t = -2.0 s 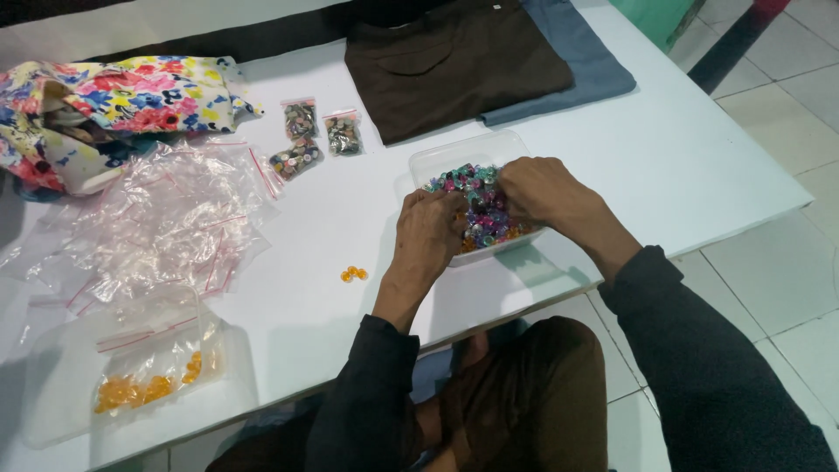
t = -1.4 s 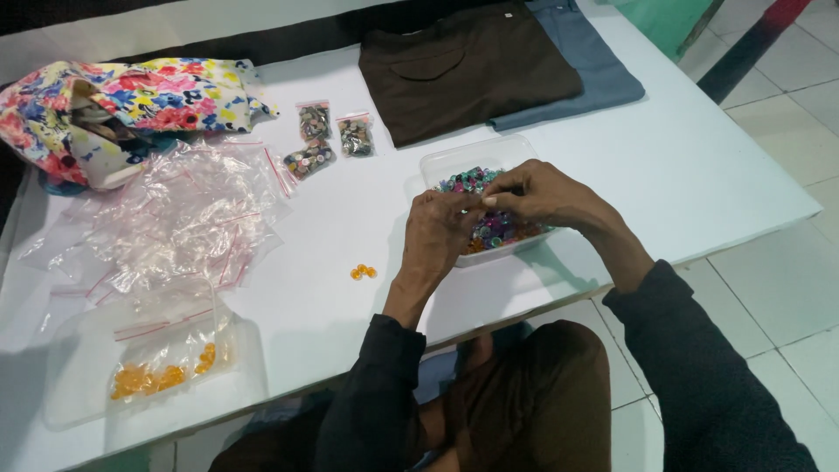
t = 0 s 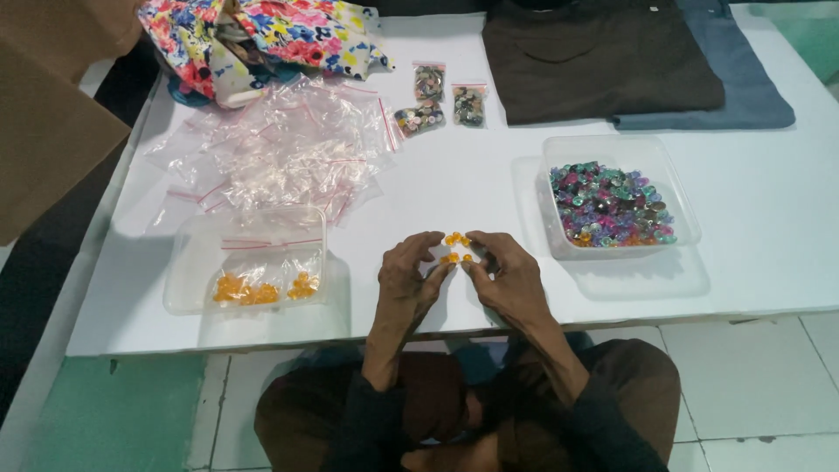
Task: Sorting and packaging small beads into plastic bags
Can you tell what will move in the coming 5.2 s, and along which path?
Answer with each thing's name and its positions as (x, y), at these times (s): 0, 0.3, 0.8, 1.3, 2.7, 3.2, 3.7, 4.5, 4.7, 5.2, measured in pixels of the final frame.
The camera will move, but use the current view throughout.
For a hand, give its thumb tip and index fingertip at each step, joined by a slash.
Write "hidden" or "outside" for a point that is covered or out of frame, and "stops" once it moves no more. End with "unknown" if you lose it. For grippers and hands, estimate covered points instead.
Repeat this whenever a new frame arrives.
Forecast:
left hand: (453, 265)/(445, 238) (453, 268)/(448, 228) (451, 264)/(442, 229) (448, 266)/(441, 228) (491, 252)/(481, 226) (585, 208)/(602, 190) (574, 208)/(589, 199) (560, 216)/(574, 190) (561, 215)/(576, 191) (574, 198)/(588, 178)
right hand: (468, 264)/(470, 234) (461, 258)/(455, 228) (462, 265)/(460, 235) (470, 265)/(468, 234) (502, 276)/(497, 250) (654, 181)/(637, 185) (619, 200)/(609, 191) (606, 189)/(600, 182) (603, 195)/(593, 189) (628, 166)/(616, 178)

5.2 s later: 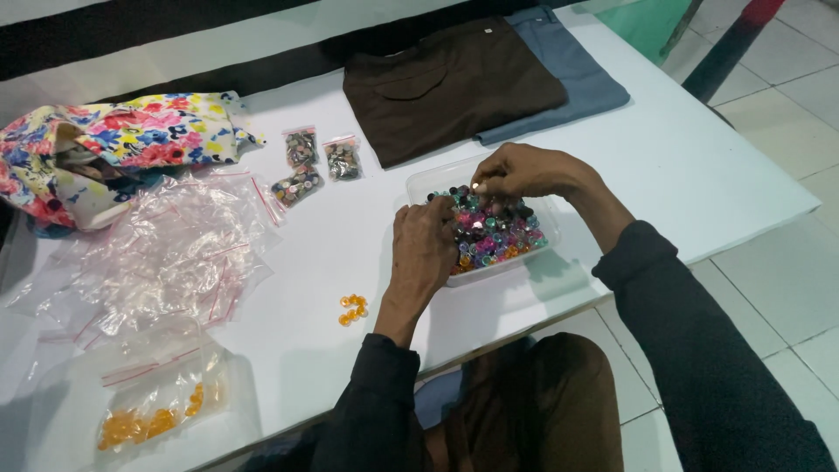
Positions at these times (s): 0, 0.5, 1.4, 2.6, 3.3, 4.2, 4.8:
left hand: (447, 228)/(453, 206) (438, 229)/(451, 206) (452, 219)/(459, 209) (453, 212)/(459, 209) (458, 201)/(459, 189) (344, 337)/(341, 329) (341, 343)/(333, 323)
right hand: (480, 189)/(475, 201) (462, 213)/(459, 206) (493, 204)/(487, 196) (484, 200)/(483, 193) (487, 191)/(474, 178) (364, 332)/(365, 323) (361, 330)/(358, 296)

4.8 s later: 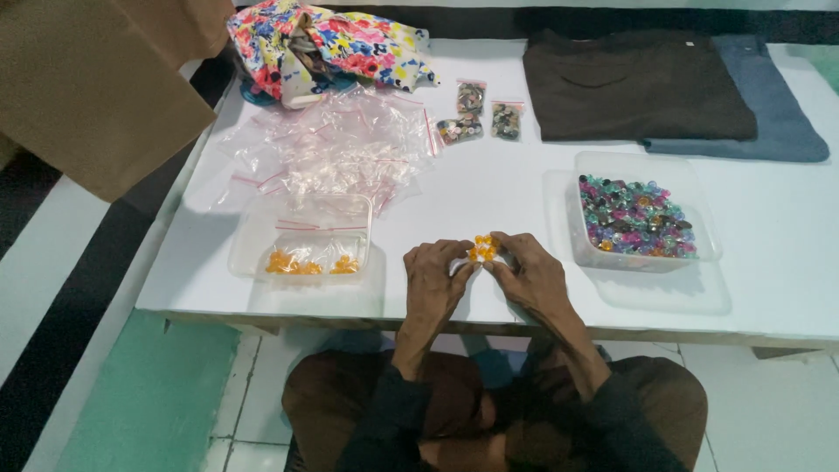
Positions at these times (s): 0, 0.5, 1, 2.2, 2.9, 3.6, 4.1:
small clear zip bag: hidden hidden (370, 165) (430, 174) (495, 239) (486, 230) (482, 246)
left hand: (475, 266)/(472, 247) (456, 249)/(449, 227) (402, 208)/(370, 177) (436, 187)/(435, 187) (487, 258)/(477, 261) (488, 254)/(492, 257) (485, 266)/(492, 271)
right hand: (489, 264)/(496, 235) (494, 241)/(495, 223) (370, 171)/(361, 148) (436, 184)/(446, 163) (514, 219)/(513, 218) (489, 271)/(494, 249) (487, 278)/(482, 251)

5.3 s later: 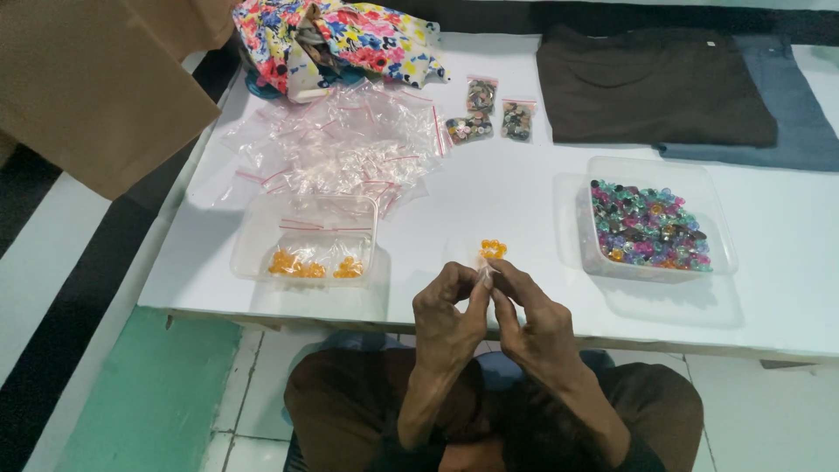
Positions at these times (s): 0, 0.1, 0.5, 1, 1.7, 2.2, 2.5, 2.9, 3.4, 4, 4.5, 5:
small clear zip bag: (485, 264) (486, 264) (487, 270) (482, 273) (470, 275) (467, 268) (476, 263) (468, 265) (465, 271) (475, 270) (474, 272) (485, 280)
left hand: (490, 274)/(484, 290) (490, 275)/(484, 293) (485, 286)/(490, 287) (485, 287)/(484, 293) (472, 295)/(473, 296) (481, 312)/(484, 283) (483, 298)/(486, 286) (471, 284)/(469, 291) (451, 277)/(451, 280) (460, 282)/(461, 287) (457, 280)/(458, 278) (479, 309)/(492, 278)
right hand: (496, 291)/(489, 260) (498, 292)/(490, 260) (498, 300)/(497, 257) (496, 296)/(497, 251) (489, 306)/(484, 260) (484, 311)/(495, 255) (502, 306)/(502, 253) (481, 293)/(492, 260) (485, 297)/(465, 276) (489, 305)/(471, 290) (490, 308)/(476, 292) (502, 300)/(499, 295)

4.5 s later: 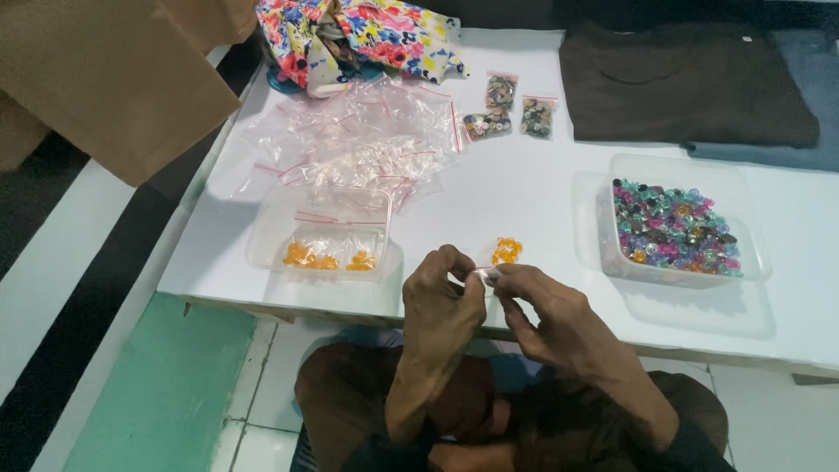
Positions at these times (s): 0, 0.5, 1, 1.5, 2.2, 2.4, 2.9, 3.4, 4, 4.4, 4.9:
small cluster of orange beads: (506, 250) (506, 250) (506, 250) (504, 254) (506, 249) (501, 259) (501, 252) (504, 247) (495, 256) (488, 251) (470, 260)
small clear zip bag: (488, 267) (499, 275) (465, 258) (474, 253) (492, 256) (489, 257) (476, 250) (485, 253) (475, 249) (482, 250) (470, 246)
left hand: (471, 275)/(471, 273) (491, 305)/(507, 273) (454, 264)/(456, 266) (456, 258)/(460, 255) (481, 255)/(478, 246) (480, 253)/(475, 245) (462, 255)/(459, 244) (477, 253)/(471, 246) (464, 253)/(461, 245) (472, 252)/(465, 246) (458, 251)/(455, 242)
right hand: (503, 304)/(489, 288) (516, 296)/(513, 292) (544, 245)/(533, 226) (526, 253)/(517, 249) (507, 238)/(497, 223) (499, 237)/(489, 225) (514, 258)/(514, 250) (507, 238)/(505, 222) (517, 248)/(513, 242) (490, 236)/(484, 217) (501, 265)/(493, 253)

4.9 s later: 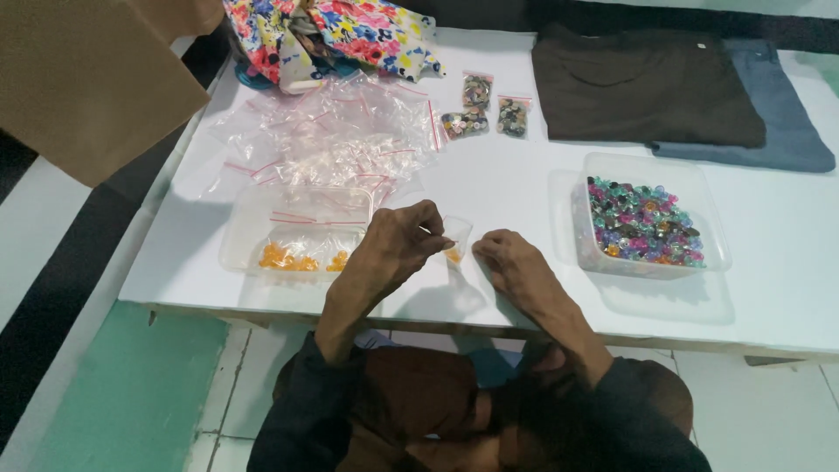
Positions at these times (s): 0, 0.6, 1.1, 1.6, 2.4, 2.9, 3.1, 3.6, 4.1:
small cluster of orange beads: (455, 256) (461, 262) (474, 265) (466, 272) (448, 262) (315, 238) (310, 255) (325, 256) hidden
small clear zip bag: (455, 241) (462, 249) (472, 253) (467, 259) (447, 248) (313, 220) (312, 238) (314, 240) hidden
left hand: (442, 247)/(439, 237) (455, 252)/(449, 246) (479, 253)/(460, 237) (476, 247)/(456, 243) (446, 248)/(433, 239) (301, 200)/(296, 202) (292, 226)/(289, 226) (289, 232)/(289, 216) (314, 257)/(324, 249)
right hand: (484, 261)/(475, 249) (474, 235)/(457, 217) (486, 251)/(489, 194) (490, 246)/(483, 233) (467, 233)/(466, 228) (328, 188)/(329, 194) (325, 215)/(327, 221) (332, 228)/(323, 212) (324, 247)/(335, 238)

